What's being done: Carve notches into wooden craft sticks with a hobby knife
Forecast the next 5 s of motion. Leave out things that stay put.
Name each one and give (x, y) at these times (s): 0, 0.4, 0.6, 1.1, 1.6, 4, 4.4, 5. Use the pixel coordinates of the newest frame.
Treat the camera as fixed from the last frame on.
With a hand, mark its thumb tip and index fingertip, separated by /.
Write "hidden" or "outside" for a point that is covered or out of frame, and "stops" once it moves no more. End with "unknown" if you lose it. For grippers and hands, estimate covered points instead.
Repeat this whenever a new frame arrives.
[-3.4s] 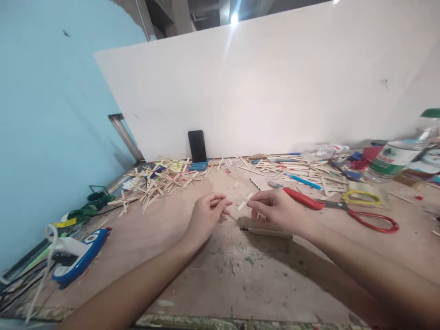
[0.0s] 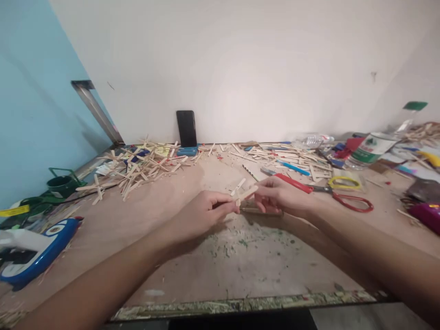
hobby knife with long pale handle: (261, 211) (261, 211) (261, 211) (261, 211) (263, 210) (255, 228) (257, 229) (264, 225)
wooden craft stick: (245, 193) (256, 210) (256, 215) (258, 229) (261, 230) (245, 241) stops
wooden craft stick: (238, 200) (244, 213) (254, 191) stops
left hand: (237, 204)/(231, 222) (249, 230)/(234, 249) (263, 260)/(255, 281) (245, 234)/(247, 252) (237, 224)/(248, 223) (232, 237)/(226, 247) stops
right hand: (241, 192)/(244, 203) (234, 195)/(233, 200) (242, 183)/(243, 184) (244, 194)/(254, 196) (252, 211)/(254, 214) (273, 234)/(248, 232) (267, 236)/(250, 241) (268, 232)/(256, 239)

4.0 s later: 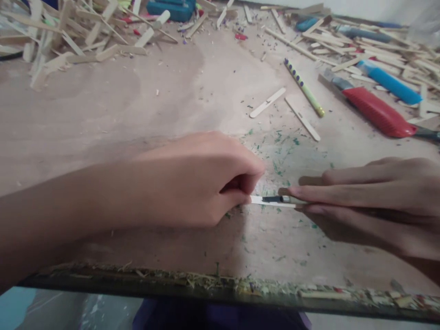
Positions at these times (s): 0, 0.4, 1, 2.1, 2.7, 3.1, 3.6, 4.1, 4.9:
hobby knife with long pale handle: (323, 202) (335, 211) (364, 206) (370, 205) (403, 205) hidden (407, 222) hidden (336, 200)
wooden craft stick: (267, 203) (268, 203) (272, 203) (271, 203) (273, 203) (276, 210) (267, 203) (260, 200) (259, 195)
left hand: (242, 190)/(231, 205) (243, 189)/(229, 203) (243, 192)/(230, 204) (237, 193)/(230, 203) (249, 191)/(245, 207) (249, 192)/(241, 208) (250, 190)/(230, 206) (269, 210)/(267, 179) (262, 217)/(267, 168)
right hand: (323, 204)/(281, 194) (318, 209)/(275, 205) (322, 202)/(285, 202) (325, 207)/(289, 204) (336, 211)/(311, 206) (333, 200)/(304, 193) (338, 220)/(305, 215) (327, 207)/(300, 202) (333, 200)/(293, 196)

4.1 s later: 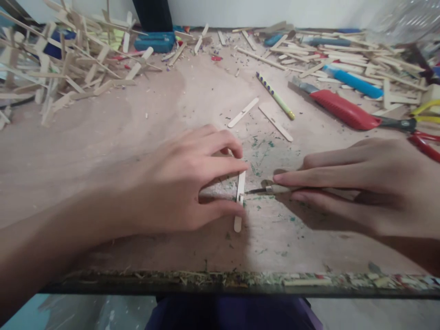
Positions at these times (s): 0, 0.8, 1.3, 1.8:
hobby knife with long pale handle: (313, 190) (297, 190) (293, 192) hidden
left hand: (247, 207)/(246, 180) (246, 215)/(248, 170) (246, 214)/(243, 171) (248, 219)/(243, 172)
right hand: (292, 198)/(272, 197) (303, 192)/(268, 192) (309, 199)/(266, 190) unknown

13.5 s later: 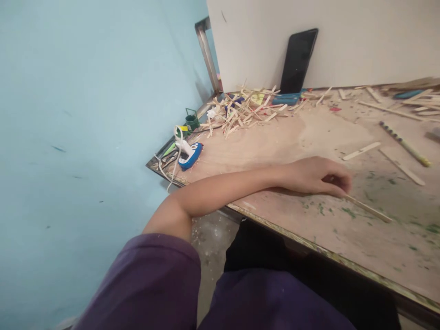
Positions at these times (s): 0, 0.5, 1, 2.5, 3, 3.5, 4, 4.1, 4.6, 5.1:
hobby knife with long pale handle: hidden hidden hidden (407, 170) (398, 169) (396, 168) (403, 168) (404, 166) (398, 165) (409, 172)
wooden craft stick: (364, 206) (355, 206) (357, 208) (352, 192) stops
left hand: (350, 201)/(333, 201) (347, 200)/(334, 201) (351, 205)/(339, 199) (334, 184)/(334, 191) (332, 184)/(333, 190) (328, 185)/(331, 191) (329, 184)/(332, 191) (330, 185)/(331, 191) (330, 183)/(329, 190) (330, 183)/(332, 191)

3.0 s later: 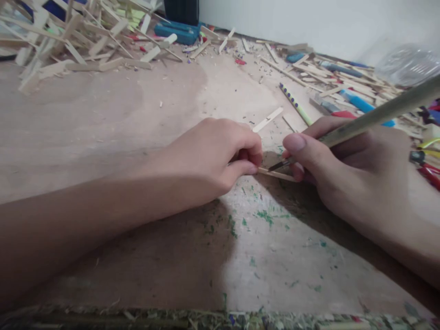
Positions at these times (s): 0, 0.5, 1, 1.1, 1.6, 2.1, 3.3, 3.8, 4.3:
hobby knife with long pale handle: (347, 133) (342, 131) (347, 131) (348, 127) (341, 125) (356, 136) (348, 117) (352, 118) (352, 110)
right hand: (269, 134)/(293, 170) (265, 133)/(292, 168) (275, 129)/(291, 165) (283, 121)/(293, 161) (271, 131)/(290, 168) (289, 126)/(298, 167) (275, 119)/(286, 156) (267, 130)/(286, 165) (272, 126)/(288, 161)

